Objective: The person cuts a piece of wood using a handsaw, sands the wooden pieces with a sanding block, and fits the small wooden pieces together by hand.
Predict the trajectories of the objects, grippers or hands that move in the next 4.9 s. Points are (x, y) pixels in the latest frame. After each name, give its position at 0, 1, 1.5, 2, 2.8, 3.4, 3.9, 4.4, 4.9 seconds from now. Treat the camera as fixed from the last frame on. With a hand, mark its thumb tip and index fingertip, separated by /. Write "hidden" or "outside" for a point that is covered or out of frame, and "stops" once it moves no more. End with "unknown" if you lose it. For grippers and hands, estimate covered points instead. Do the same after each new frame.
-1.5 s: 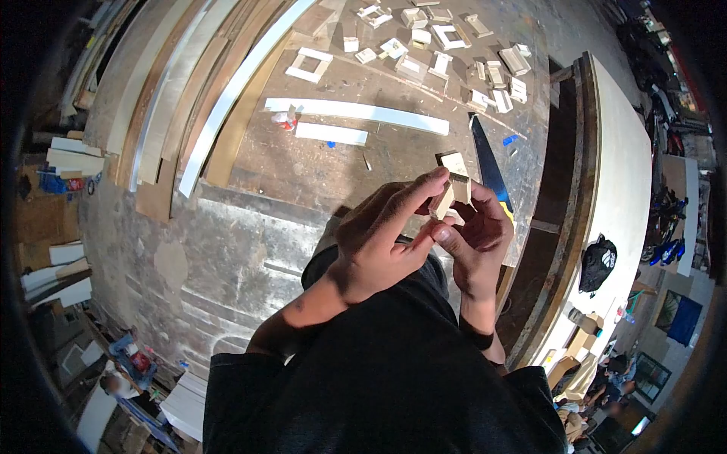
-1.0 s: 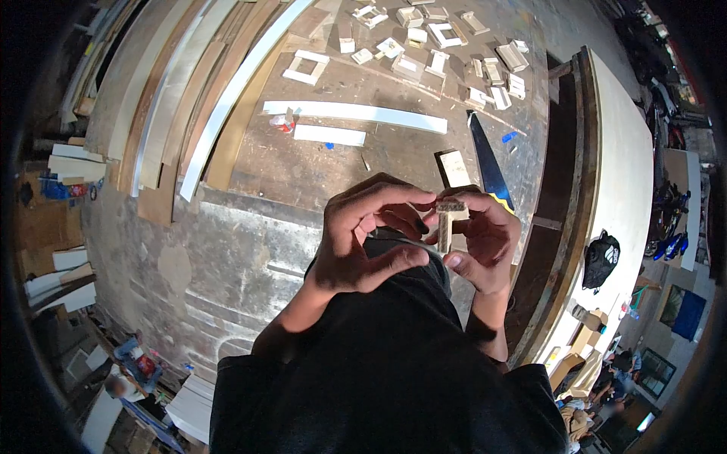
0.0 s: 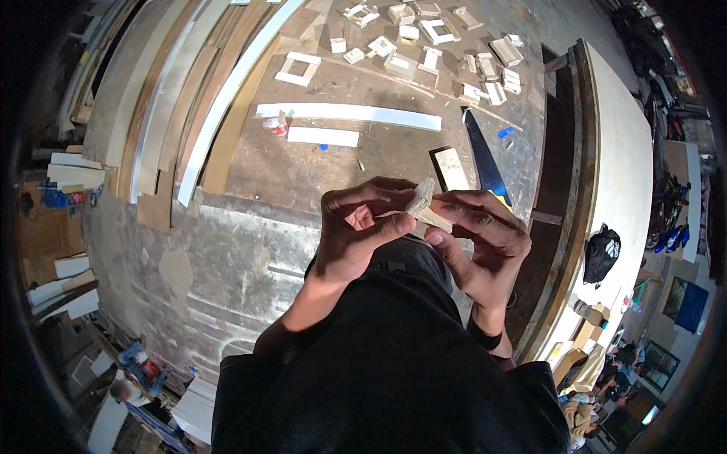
T-shaped wooden block assembly: (426, 207) (449, 174) (464, 165) (466, 165) (464, 167) (463, 172) (463, 173) (456, 166) (383, 159)
left hand: (410, 220)/(410, 189) (430, 188)/(434, 163) (447, 178)/(448, 158) (440, 172)/(437, 163) (438, 172)/(437, 165) (439, 176)/(438, 173) (441, 178)/(439, 173) (439, 180)/(429, 142) (370, 165)/(369, 140)
right hand: (425, 235)/(438, 201) (450, 202)/(462, 173) (466, 190)/(477, 161) (468, 188)/(479, 161) (463, 193)/(476, 165) (462, 198)/(474, 169) (463, 198)/(475, 170) (448, 198)/(474, 162) (476, 135)/(476, 134)

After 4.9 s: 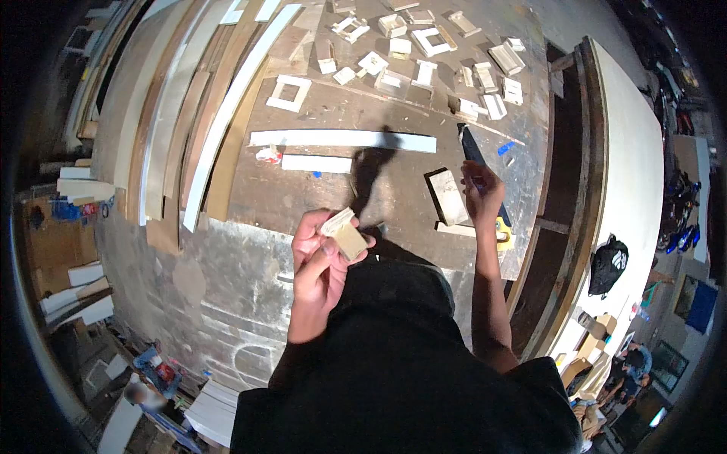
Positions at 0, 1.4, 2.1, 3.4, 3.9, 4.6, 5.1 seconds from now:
T-shaped wooden block assembly: (344, 233) (457, 198) (517, 213) (404, 343) (376, 313) (308, 266) (262, 236)
thin wood sliver: hidden hidden (505, 210) (454, 273) (418, 279) hidden hidden
left hand: (329, 243)/(331, 211) (410, 224)/(403, 194) (456, 239)/(451, 199) (393, 305)/(391, 266) (387, 287)/(377, 254) (320, 261)/(311, 226) (300, 239)/(279, 211)
right hand: (465, 168)/(466, 165) (445, 130)/(445, 124) (507, 217)/(509, 208) (445, 287)/(438, 280) (427, 280)/(418, 275) (397, 207)/(401, 194) (307, 250)/(304, 216)

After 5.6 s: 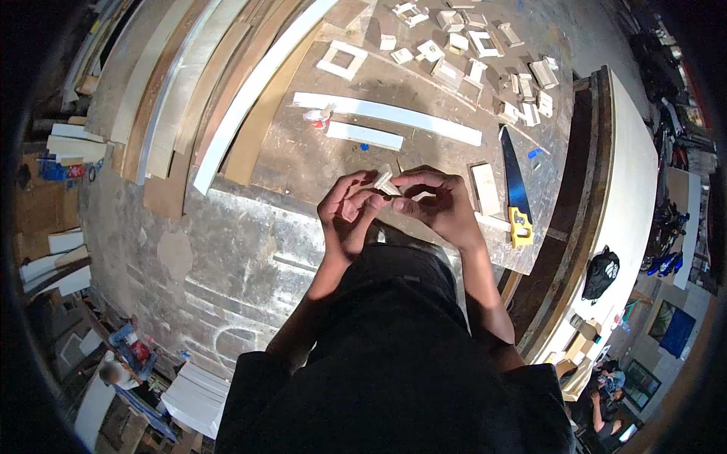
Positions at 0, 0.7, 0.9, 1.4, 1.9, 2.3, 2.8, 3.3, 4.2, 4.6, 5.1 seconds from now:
small square plywood piece: hidden hidden hidden hidden (426, 212) (428, 215) (430, 228) (316, 175) (236, 175) stops
left hand: (379, 198)/(369, 172) (362, 192)/(358, 178) (372, 201)/(360, 180) (376, 208)/(366, 183) (373, 221)/(356, 194) (398, 226)/(396, 202) (408, 233)/(404, 208) (327, 182)/(325, 172) (266, 187)/(262, 169) stops
right hand: (395, 205)/(394, 183) (394, 200)/(392, 179) (389, 197)/(388, 182) (389, 197)/(388, 184) (423, 215)/(426, 203) (434, 217)/(420, 202) (427, 222)/(411, 208) (345, 185)/(340, 160) (323, 105)/(325, 104) (327, 109)/(327, 101) (327, 110)/(319, 90)

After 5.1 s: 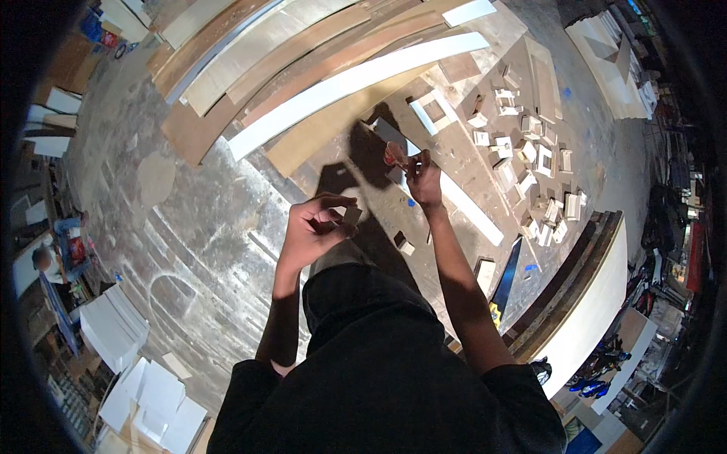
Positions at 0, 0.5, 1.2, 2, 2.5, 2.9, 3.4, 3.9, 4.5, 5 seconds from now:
small square plywood piece: (352, 215) (347, 210) (369, 225) (421, 359) (435, 375) (441, 380) (445, 355) (464, 342) (474, 335) (471, 343)
flat wooden glue spreader: (402, 162) (406, 163) (452, 216) (476, 346) (487, 368) (491, 365) (494, 370) (506, 346) (498, 361) (504, 345)
left hand: (351, 229)/(351, 203) (346, 224)/(345, 199) (365, 243)/(370, 213) (405, 362)/(425, 344) (416, 395)/(440, 362) (422, 399)/(444, 367) (424, 371)/(440, 341) (432, 351)/(467, 329) (442, 345)/(480, 323) (444, 364)/(478, 332)
right hand: (411, 163)/(421, 146) (417, 160)/(418, 157) (486, 224)/(485, 223) (500, 380)/(523, 364) (521, 404)/(527, 393) (518, 406)/(523, 392) (510, 398)/(511, 395) (528, 382)/(532, 372) (522, 384)/(531, 372) (528, 366)/(527, 367)

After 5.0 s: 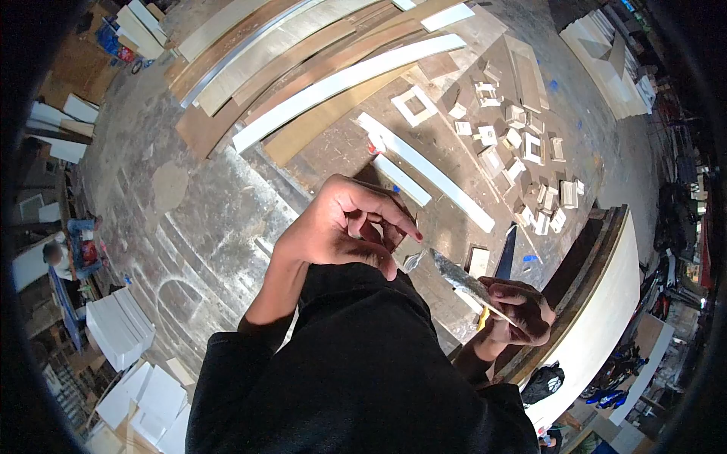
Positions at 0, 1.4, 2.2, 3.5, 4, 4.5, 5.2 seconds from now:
small square plywood piece: (409, 253) (417, 265) (419, 265) (380, 227) (352, 202) (306, 197) (332, 206)
flat wooden glue spreader: (473, 291) (475, 269) (470, 252) (438, 268) (411, 262) (395, 152) (388, 150)
left hand: (384, 282)/(410, 234) (392, 276)/(412, 244) (393, 274)/(410, 239) (361, 258)/(383, 213) (334, 228)/(357, 190) (300, 215)/(307, 184) (322, 220)/(333, 193)
right hand: (494, 299)/(498, 308) (509, 277)/(526, 264) (505, 244)/(512, 235) (458, 301)/(467, 287) (410, 278)/(440, 274) (408, 158)/(411, 158) (386, 152)/(399, 143)

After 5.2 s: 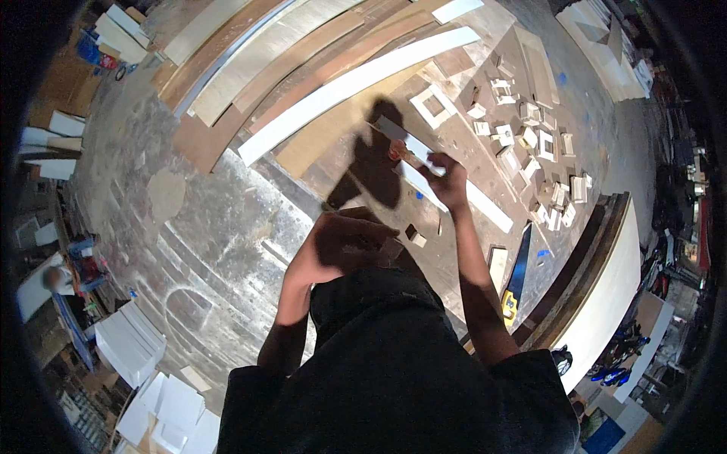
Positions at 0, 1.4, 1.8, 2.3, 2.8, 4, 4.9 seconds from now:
T-shaped wooden block assembly: (418, 237) hidden hidden (423, 241) (425, 242) (523, 309) (521, 305)
small square plywood piece: (390, 250) (486, 320) (497, 306) (503, 295) (500, 290) (533, 307) (541, 309)
left hand: (379, 265)/(390, 236) (485, 324)/(502, 293) (471, 303)/(480, 268) (417, 254)/(428, 231) (427, 250)/(431, 240) (525, 320)/(531, 304) (523, 321)/(528, 305)
right hand: (419, 166)/(430, 155) (495, 322)/(468, 314) (505, 313)/(489, 304) (508, 300)/(502, 285) (505, 295)/(499, 281) (526, 320)/(535, 296) (538, 320)/(540, 298)

